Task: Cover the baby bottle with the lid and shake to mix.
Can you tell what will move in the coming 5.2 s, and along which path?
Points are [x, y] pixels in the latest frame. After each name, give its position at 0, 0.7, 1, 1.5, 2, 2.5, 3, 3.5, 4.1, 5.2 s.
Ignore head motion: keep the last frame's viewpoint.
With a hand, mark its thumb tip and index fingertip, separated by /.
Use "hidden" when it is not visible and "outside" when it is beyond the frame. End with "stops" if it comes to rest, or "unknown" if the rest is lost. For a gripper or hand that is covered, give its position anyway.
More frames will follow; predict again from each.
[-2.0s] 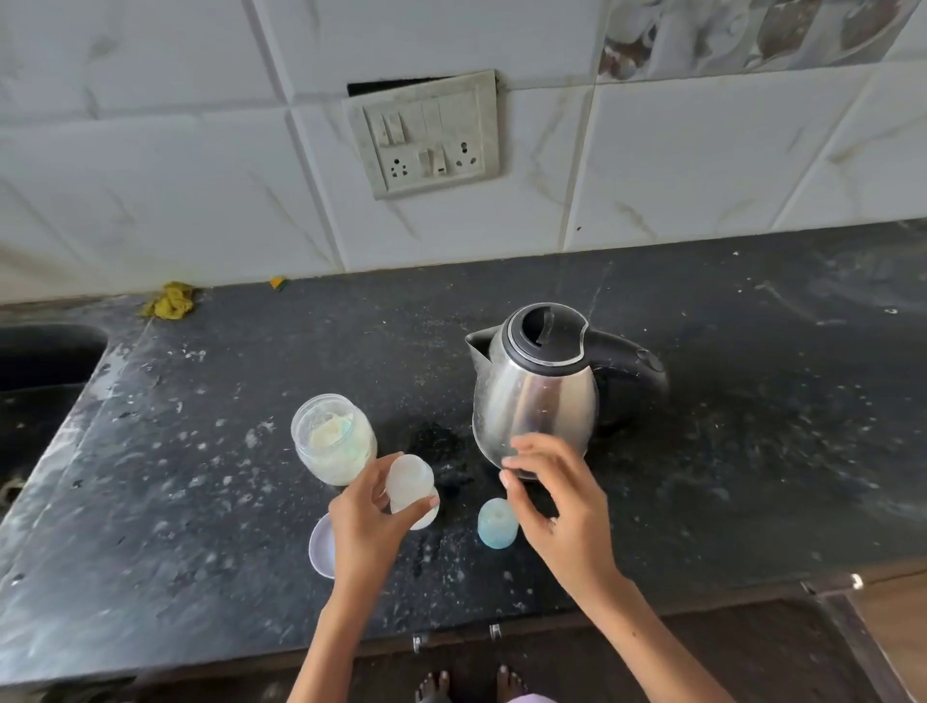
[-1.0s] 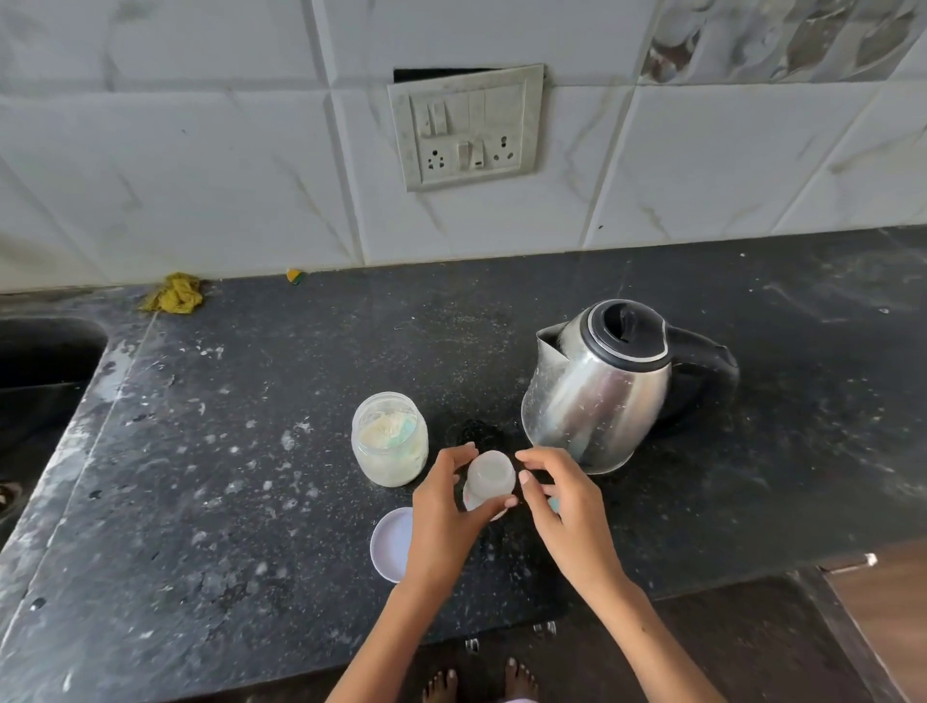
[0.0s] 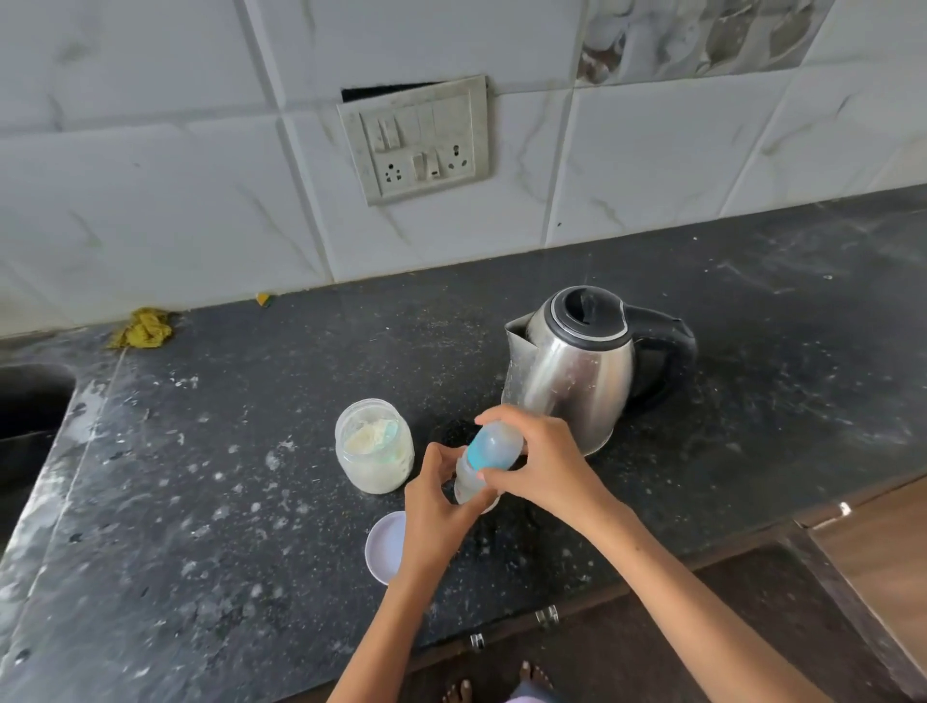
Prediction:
translucent baby bottle: [475, 483] [469, 489] [471, 489] [470, 488] [470, 489] [476, 489] [474, 482] [488, 461] [481, 466] [478, 486]
blue bottle lid with clear cap: [494, 448] [475, 456] [479, 455] [476, 452] [476, 453] [480, 457] [477, 437] [475, 387] [474, 383] [468, 391]
left hand: [500, 482]/[471, 463] [494, 486]/[464, 470] [494, 487]/[464, 472] [495, 490]/[466, 476] [494, 491]/[463, 477] [499, 495]/[465, 436] [501, 469]/[478, 422] [483, 418]/[475, 385] [493, 413]/[485, 381] [477, 422]/[480, 394]
right hand: [481, 474]/[476, 420] [460, 475]/[465, 431] [454, 493]/[469, 427] [452, 476]/[480, 430] [462, 473]/[475, 429] [502, 492]/[497, 434] [457, 492]/[476, 450] [473, 462]/[469, 428] [474, 460]/[460, 424] [478, 476]/[457, 444]

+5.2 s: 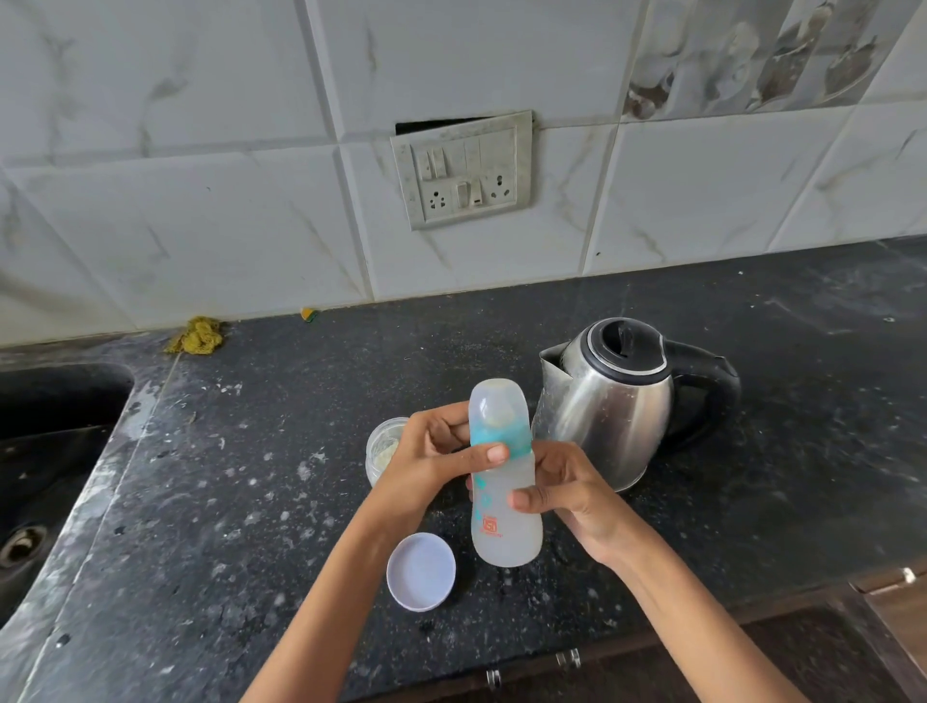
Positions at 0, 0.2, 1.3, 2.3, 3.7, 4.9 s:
translucent baby bottle: [505, 515] [514, 489] [523, 511] [614, 585] [593, 634] [588, 569]
blue bottle lid with clear cap: [500, 417] [499, 410] [519, 441] [680, 525] [625, 548] [662, 526]
left hand: [507, 449]/[511, 421] [508, 444]/[496, 398] [518, 480]/[491, 410] [565, 614]/[510, 539] [555, 612]/[516, 537] [548, 600]/[512, 535]
right hand: [506, 505]/[486, 470] [488, 486]/[493, 447] [499, 513]/[523, 435] [635, 581]/[666, 496] [601, 615]/[618, 516] [601, 552]/[654, 493]

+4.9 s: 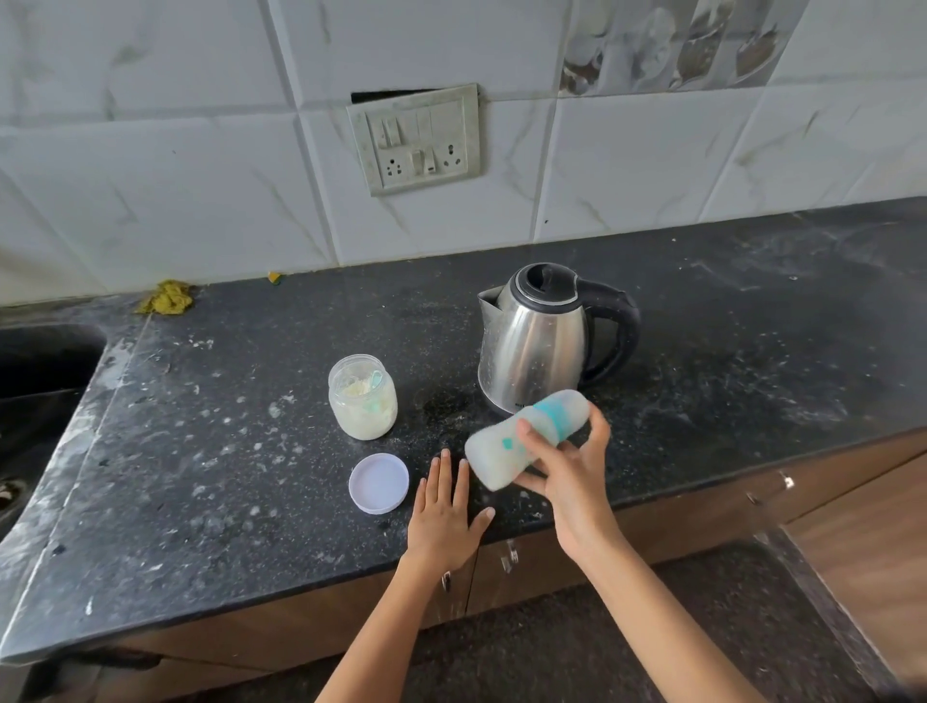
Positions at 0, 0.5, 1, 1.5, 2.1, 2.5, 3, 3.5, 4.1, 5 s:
translucent baby bottle: [505, 451] [481, 497] [498, 494] [494, 478] [495, 467] [485, 507] [504, 496] [502, 497] [491, 483] [497, 469]
blue bottle lid with clear cap: [562, 415] [514, 428] [536, 434] [540, 424] [552, 431] [520, 441] [542, 435] [530, 430] [537, 430] [552, 434]
right hand: [512, 433]/[560, 394] [480, 475]/[514, 421] [499, 463]/[513, 443] [497, 461]/[542, 406] [504, 454]/[551, 416] [492, 479]/[529, 423] [503, 463]/[504, 450] [500, 487]/[541, 408] [498, 463]/[539, 411] [508, 456]/[550, 419]

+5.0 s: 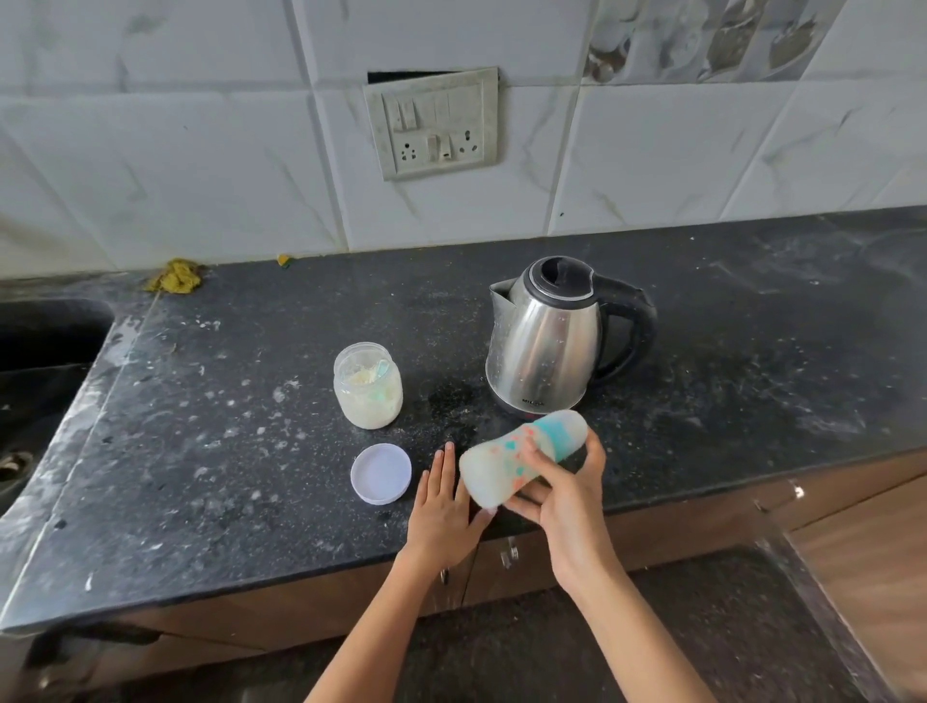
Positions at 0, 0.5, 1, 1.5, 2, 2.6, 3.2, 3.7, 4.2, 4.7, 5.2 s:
translucent baby bottle: [503, 467] [508, 460] [494, 469] [511, 492] [511, 452] [511, 450] [489, 470] [527, 479] [544, 437] [516, 454] [498, 485]
blue bottle lid with clear cap: [561, 433] [567, 422] [550, 413] [556, 427] [572, 409] [565, 401] [530, 403] [554, 414] [588, 386] [567, 402] [540, 418]
right hand: [515, 454]/[559, 417] [523, 443]/[568, 405] [520, 446]/[538, 410] [513, 464]/[529, 433] [530, 429]/[567, 389] [533, 420]/[569, 380] [510, 427]/[541, 383] [525, 410]/[519, 429] [533, 432]/[604, 365] [516, 439]/[576, 386] [498, 464]/[553, 401]

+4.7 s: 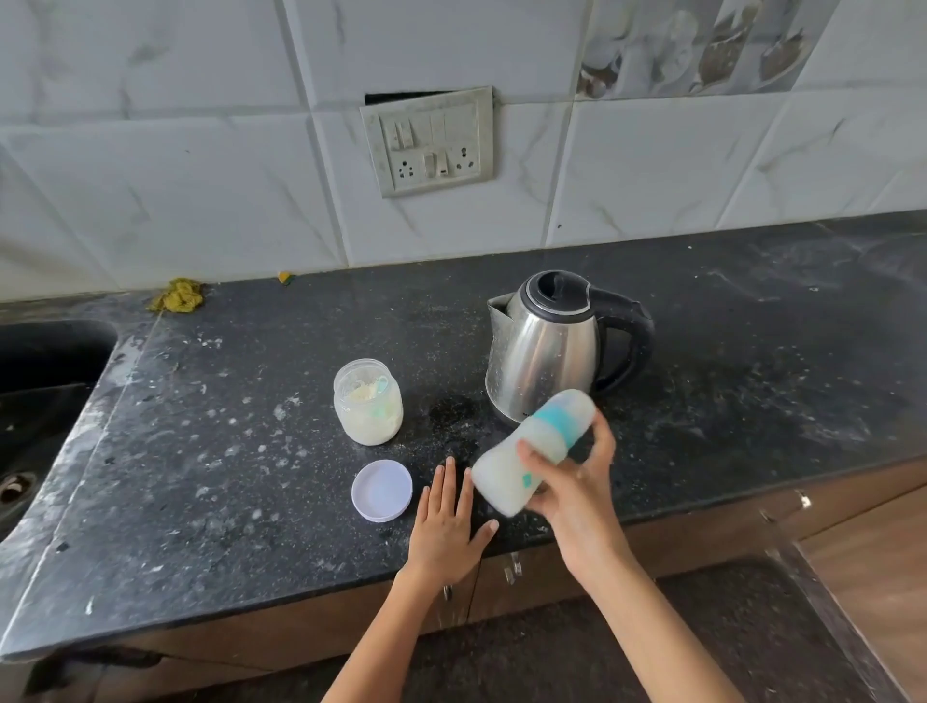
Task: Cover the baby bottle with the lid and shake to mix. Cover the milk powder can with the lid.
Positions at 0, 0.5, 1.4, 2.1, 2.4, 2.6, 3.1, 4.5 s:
translucent baby bottle: [516, 470] [498, 502] [524, 475] [511, 479] stops
blue bottle lid with clear cap: [565, 417] [539, 434] [512, 443] [521, 440] stops
round lavender jar lid: [381, 490] [381, 490] [381, 490] [381, 490] [381, 490] [383, 491] [383, 479] [358, 394]
left hand: [504, 512]/[465, 464] [493, 507]/[463, 468] [498, 514]/[465, 463] [491, 514]/[465, 466] [430, 508]/[414, 475] [402, 522]/[366, 474] [399, 501]/[376, 437] [379, 421]/[342, 383]
right hand: [514, 456]/[574, 401] [497, 481]/[552, 416] [488, 486]/[527, 430] [510, 508]/[549, 460] [475, 526]/[479, 510] [433, 509]/[435, 494] [404, 477]/[394, 448] [362, 421]/[339, 366]

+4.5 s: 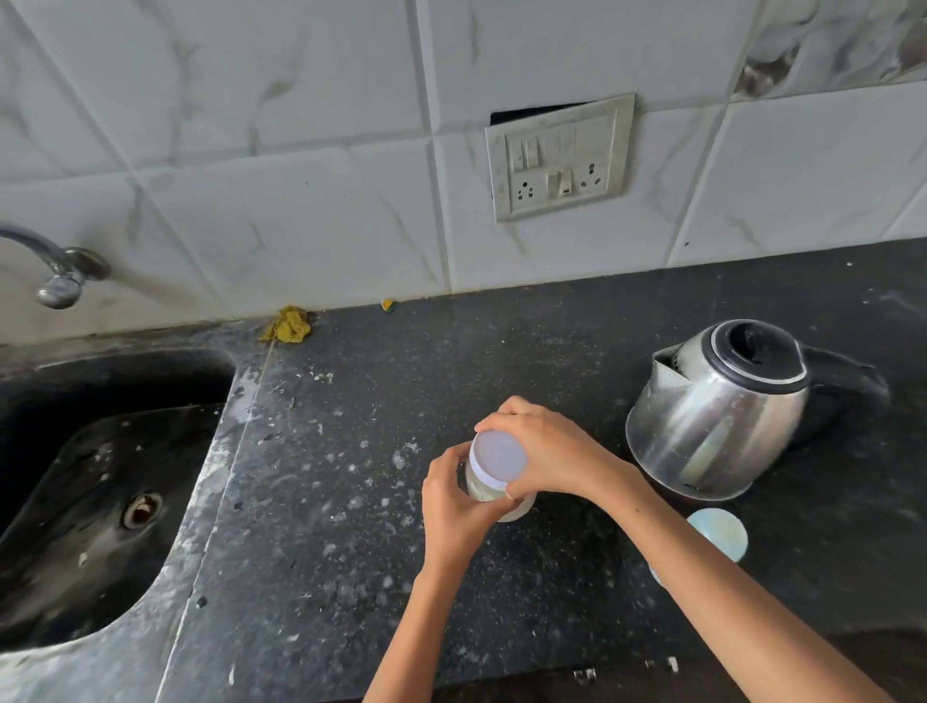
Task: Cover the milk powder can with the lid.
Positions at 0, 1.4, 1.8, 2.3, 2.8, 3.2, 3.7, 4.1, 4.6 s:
translucent baby bottle: [662, 573] [662, 573] [662, 573] [662, 573] [662, 573] [662, 573] [662, 573] [679, 566] [598, 486]
blue bottle lid with clear cap: [716, 535] [716, 535] [716, 535] [716, 535] [716, 535] [716, 535] [716, 535] [702, 536] [606, 456]
left hand: [524, 492]/[481, 444] [522, 498]/[484, 455] [527, 498]/[486, 453] [531, 496]/[482, 454] [529, 497]/[483, 456] [531, 495]/[480, 459] [613, 546]/[594, 527] [711, 586]/[695, 542] [621, 498]/[592, 462]
right hand: [510, 494]/[478, 425] [489, 494]/[479, 430] [462, 473]/[502, 422] [496, 486]/[497, 441] [488, 485]/[476, 425] [475, 476]/[488, 418] [701, 506]/[699, 492] [692, 601]/[701, 542] [607, 496]/[610, 465]

